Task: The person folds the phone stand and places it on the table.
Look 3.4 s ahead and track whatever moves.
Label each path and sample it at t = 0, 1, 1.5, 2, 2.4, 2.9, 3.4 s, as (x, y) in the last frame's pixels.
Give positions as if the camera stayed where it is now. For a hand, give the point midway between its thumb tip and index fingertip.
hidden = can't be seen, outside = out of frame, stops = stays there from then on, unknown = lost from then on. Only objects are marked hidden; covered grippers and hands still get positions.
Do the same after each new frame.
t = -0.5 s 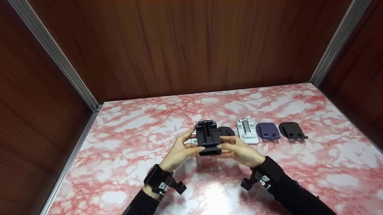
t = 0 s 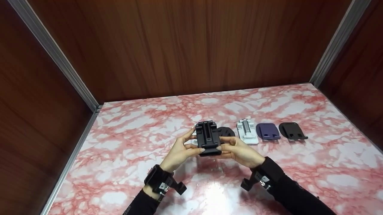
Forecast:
black folding phone stand: (208, 138) (208, 138) (207, 132) (192, 122) (179, 123) (176, 134) (175, 136)
left hand: (202, 136) (202, 137) (200, 132) (185, 124) (175, 123) (172, 132) (172, 135)
right hand: (218, 142) (219, 143) (218, 139) (225, 133) (233, 126) stops

